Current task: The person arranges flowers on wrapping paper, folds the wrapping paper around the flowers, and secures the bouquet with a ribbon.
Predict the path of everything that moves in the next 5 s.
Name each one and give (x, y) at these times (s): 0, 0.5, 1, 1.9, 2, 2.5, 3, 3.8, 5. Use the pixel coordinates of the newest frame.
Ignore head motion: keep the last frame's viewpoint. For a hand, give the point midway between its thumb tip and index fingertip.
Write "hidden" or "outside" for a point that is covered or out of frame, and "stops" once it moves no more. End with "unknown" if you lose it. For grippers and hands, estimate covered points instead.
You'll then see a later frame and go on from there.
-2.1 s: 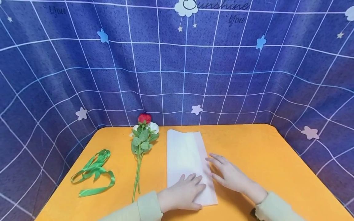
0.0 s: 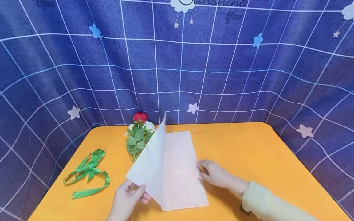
pale pink wrapping paper: (168, 167) (162, 167) (173, 163) (191, 167) stops
left hand: (143, 184) (137, 187) (144, 190) (147, 215) (148, 210) (164, 162) (166, 165) (169, 169) (170, 172)
right hand: (194, 168) (191, 163) (206, 163) (225, 158) (225, 157) (217, 155) (206, 177) (208, 178) (210, 173)

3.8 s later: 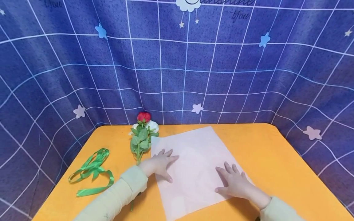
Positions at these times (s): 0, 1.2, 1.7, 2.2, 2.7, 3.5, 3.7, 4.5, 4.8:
pale pink wrapping paper: (196, 169) (195, 169) (195, 169) (194, 168) (193, 168) (189, 169) (187, 168) stops
left hand: (172, 169) (174, 172) (167, 166) (167, 169) (167, 172) (166, 176) (165, 176) (162, 177) (155, 166)

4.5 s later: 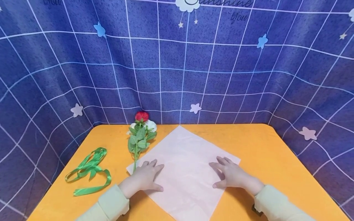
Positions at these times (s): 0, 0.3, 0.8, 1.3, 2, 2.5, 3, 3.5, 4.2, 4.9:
red rose: (138, 145) (138, 145) (138, 145) (138, 145) (138, 145) (139, 143) (150, 140) (165, 140) (181, 145) (184, 150)
left hand: (160, 177) (153, 165) (132, 151) (132, 156) (134, 155) (136, 152) (147, 148) (162, 147) (178, 151) (181, 156)

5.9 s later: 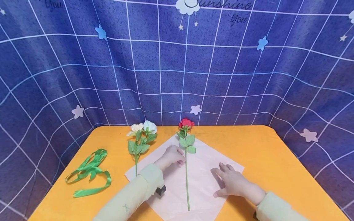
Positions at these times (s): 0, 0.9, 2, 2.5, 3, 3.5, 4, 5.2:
cream rose: (136, 151) (136, 151) (136, 151) (136, 152) (135, 152) (136, 148) (142, 146) (169, 147)
left hand: (181, 158) (157, 151) (131, 155) (133, 156) (132, 154) (132, 150) (138, 146) (165, 148)

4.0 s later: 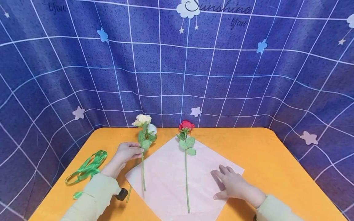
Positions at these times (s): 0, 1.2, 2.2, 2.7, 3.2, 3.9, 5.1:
cream rose: (143, 146) (170, 149) (180, 153) (181, 154) (178, 153) stops
left hand: (138, 147) (166, 150) (177, 156) (176, 157) (169, 154) (148, 148) (135, 159)

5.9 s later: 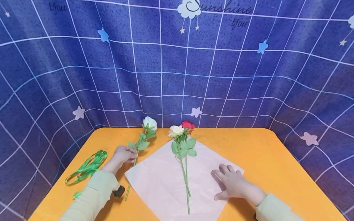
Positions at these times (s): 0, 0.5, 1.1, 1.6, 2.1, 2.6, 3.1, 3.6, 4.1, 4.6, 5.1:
white rose: (139, 149) (138, 143) (147, 138) (158, 137) (170, 138) (182, 141) (187, 148) (188, 152) stops
left hand: (133, 155) (133, 148) (142, 143) (154, 142) (165, 143) (178, 147) (183, 154) (183, 157) (183, 158) (181, 158) (177, 171)

